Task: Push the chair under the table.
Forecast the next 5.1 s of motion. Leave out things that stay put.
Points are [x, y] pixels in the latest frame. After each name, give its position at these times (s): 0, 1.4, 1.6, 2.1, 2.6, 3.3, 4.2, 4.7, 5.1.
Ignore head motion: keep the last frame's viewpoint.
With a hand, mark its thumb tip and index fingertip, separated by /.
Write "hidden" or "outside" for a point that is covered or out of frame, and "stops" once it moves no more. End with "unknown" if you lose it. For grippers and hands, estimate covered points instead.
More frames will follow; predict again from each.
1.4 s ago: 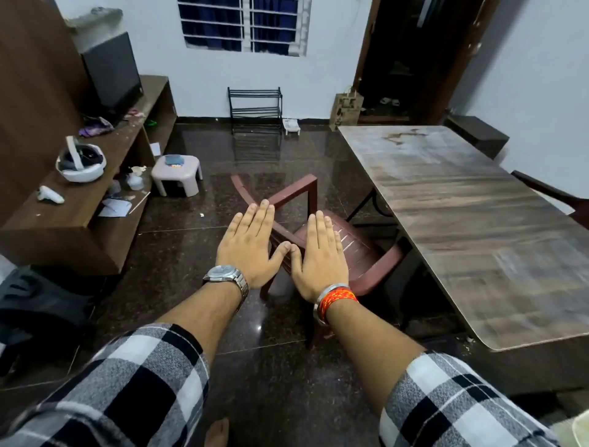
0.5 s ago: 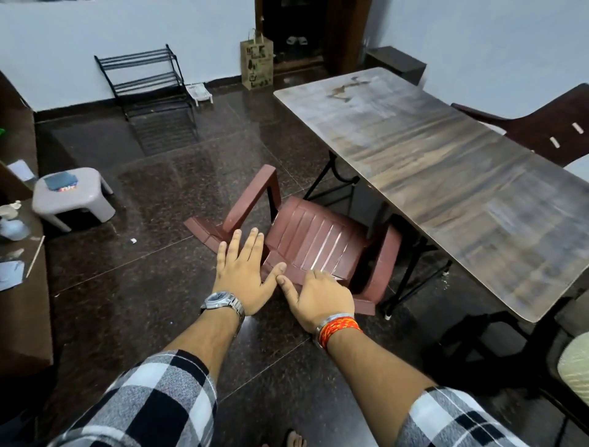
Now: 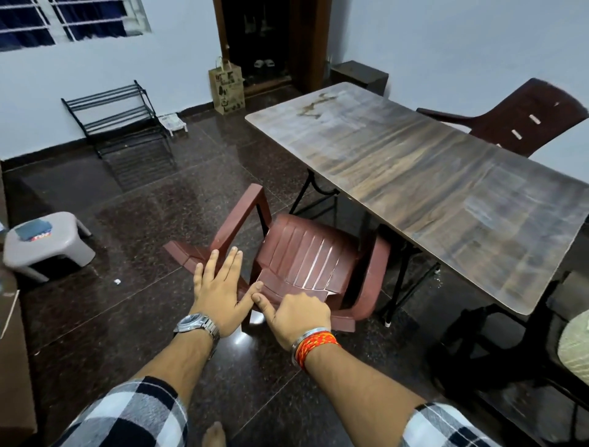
maroon plastic armchair: [290, 267] [254, 226] [261, 222] [268, 221] [277, 216] [274, 212] [288, 197] stops
left hand: [257, 283]/[238, 249] [215, 228]/[232, 196] [222, 220]/[239, 191] [230, 214]/[246, 186] [237, 209]/[251, 182] [228, 186]/[245, 162] [229, 101]/[229, 104] [278, 46]/[287, 34] [316, 39]/[328, 31]
right hand: [252, 297]/[286, 317] [202, 227]/[258, 224] [213, 220]/[264, 218] [224, 216]/[271, 212] [229, 209]/[277, 208] [229, 188]/[274, 189] [247, 114]/[256, 120] [283, 58]/[299, 55] [317, 49]/[332, 47]

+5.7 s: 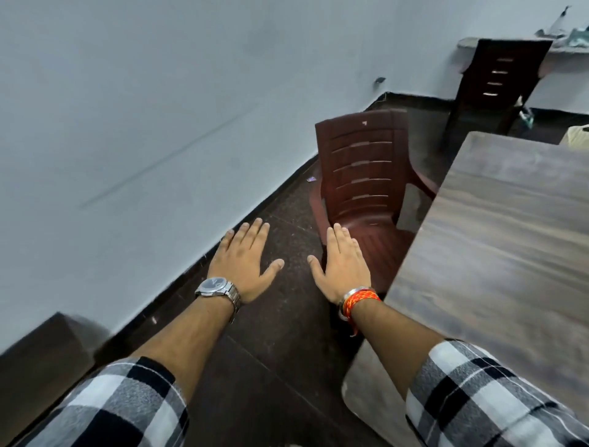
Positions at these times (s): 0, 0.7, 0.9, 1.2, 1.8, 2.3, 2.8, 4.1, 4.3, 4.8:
maroon plastic armchair: [366, 198] [366, 198] [366, 198] [366, 198] [366, 198] [363, 191] [353, 188] [346, 184] [345, 183] [352, 182]
left hand: [280, 255]/[264, 218] [291, 125]/[294, 108] [318, 110]/[326, 97] [337, 98]/[348, 89] [353, 118]/[370, 117] [348, 117]/[366, 116] [323, 128]/[335, 127] [314, 140]/[339, 145] [317, 140]/[343, 145] [323, 144]/[351, 150]
right hand: [311, 256]/[332, 227] [296, 134]/[318, 125] [319, 115]/[341, 112] [336, 108]/[357, 107] [342, 116]/[353, 123] [337, 117]/[348, 124] [310, 127]/[325, 138] [307, 142]/[327, 150] [308, 142]/[330, 152] [313, 148]/[338, 162]

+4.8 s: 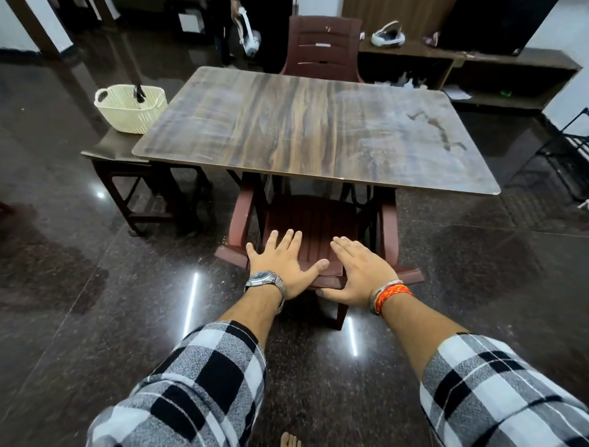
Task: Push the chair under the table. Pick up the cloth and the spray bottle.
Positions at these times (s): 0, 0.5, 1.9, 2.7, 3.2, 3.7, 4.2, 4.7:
maroon plastic armchair: [315, 241] [317, 235] [285, 228] hidden hidden hidden hidden hidden
green checkered cloth: hidden hidden hidden [126, 108] [126, 108] [126, 102] [129, 101] [123, 60]
white spray bottle with black trigger: [139, 97] [139, 97] [139, 97] [139, 97] [139, 97] [139, 103] [142, 107] [136, 67]
left hand: [326, 259]/[298, 229] [332, 250]/[304, 221] [182, 195]/[167, 177] [78, 108]/[65, 98] [106, 94]/[100, 89] [123, 110]/[130, 111] [124, 109]/[124, 110] [128, 70]/[125, 64]
right hand: [318, 290]/[332, 239] [323, 279]/[337, 230] [213, 201]/[220, 190] [113, 114]/[124, 108] [117, 87]/[131, 84] [130, 97]/[147, 90] [135, 100]/[146, 93] [136, 45]/[137, 48]

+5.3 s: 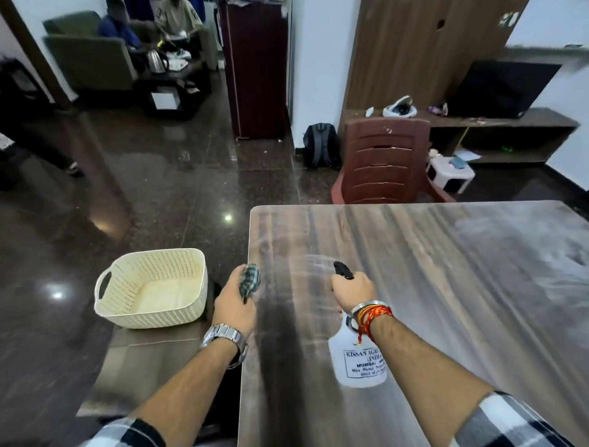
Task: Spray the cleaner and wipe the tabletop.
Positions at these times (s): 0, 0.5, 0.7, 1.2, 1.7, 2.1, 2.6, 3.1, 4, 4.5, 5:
green checkered cloth: [248, 281] [264, 244] [262, 240] [263, 222] [343, 212] [344, 210] [357, 233] [279, 239] [290, 274] [363, 325] [257, 324]
white spray bottle with black trigger: [355, 336] [354, 305] [348, 296] [341, 275] [399, 272] [425, 286] [417, 298] [420, 316] [451, 365] [453, 423] outside
left hand: [247, 298]/[251, 266] [258, 258]/[257, 232] [280, 251]/[268, 230] [276, 227]/[257, 213] [358, 219]/[345, 206] [356, 215]/[344, 205] [372, 242]/[360, 225] [295, 243]/[277, 231] [308, 278]/[288, 263] [386, 342]/[374, 314] [276, 328]/[249, 312]
right hand: [333, 282]/[333, 293] [329, 257]/[332, 264] [321, 249]/[325, 258] [321, 233]/[325, 240] [385, 230]/[385, 240] [410, 242]/[410, 250] [402, 249]/[401, 258] [403, 266]/[401, 280] [429, 306]/[428, 319] [415, 348]/[418, 361] [445, 382]/[449, 395]

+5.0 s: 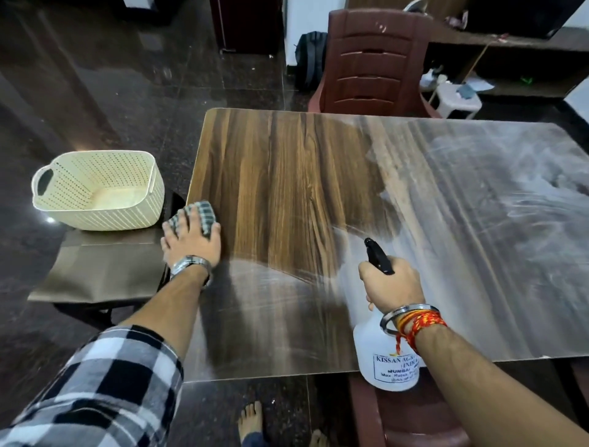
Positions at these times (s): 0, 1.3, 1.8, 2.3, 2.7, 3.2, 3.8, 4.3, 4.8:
green checkered cloth: [194, 219] [290, 293] [237, 317] [325, 313] [446, 321] [398, 206] [357, 118] [387, 129] [498, 267]
white spray bottle with black trigger: [385, 332] [429, 402] [444, 419] [475, 433] [551, 439] [476, 288] [474, 241] [499, 257] [568, 307]
left hand: [214, 225]/[188, 208] [317, 305]/[296, 276] [259, 324]/[229, 300] [356, 327]/[327, 296] [478, 349]/[458, 323] [415, 219]/[408, 198] [367, 127]/[358, 113] [395, 138]/[389, 125] [505, 292]/[518, 272]
right hand: [365, 269]/[368, 282] [403, 325]/[407, 343] [412, 339]/[425, 359] [448, 347]/[465, 371] [522, 350]/[540, 375] [455, 227]/[470, 244] [464, 201]/[468, 207] [485, 209]/[487, 222] [559, 253]/[568, 268]

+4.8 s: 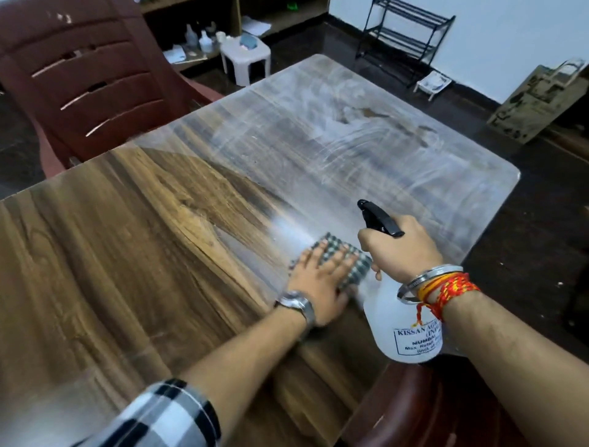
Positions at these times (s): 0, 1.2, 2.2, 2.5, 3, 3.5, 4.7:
green checkered cloth: [337, 259] [350, 319] [163, 132] [267, 140] [395, 263] [313, 312] [473, 329]
white spray bottle with black trigger: [401, 300] [444, 378] [352, 260] [372, 260] [434, 305] [543, 431] outside
left hand: [354, 286]/[355, 251] [363, 351]/[367, 311] [179, 139]/[166, 122] [283, 151]/[274, 131] [423, 295]/[419, 280] [339, 330]/[323, 291] [488, 344]/[457, 315]
right hand: [366, 238]/[381, 249] [404, 298]/[416, 312] [326, 213]/[340, 220] [350, 206]/[358, 215] [417, 233]/[426, 247] [509, 334]/[513, 349] outside

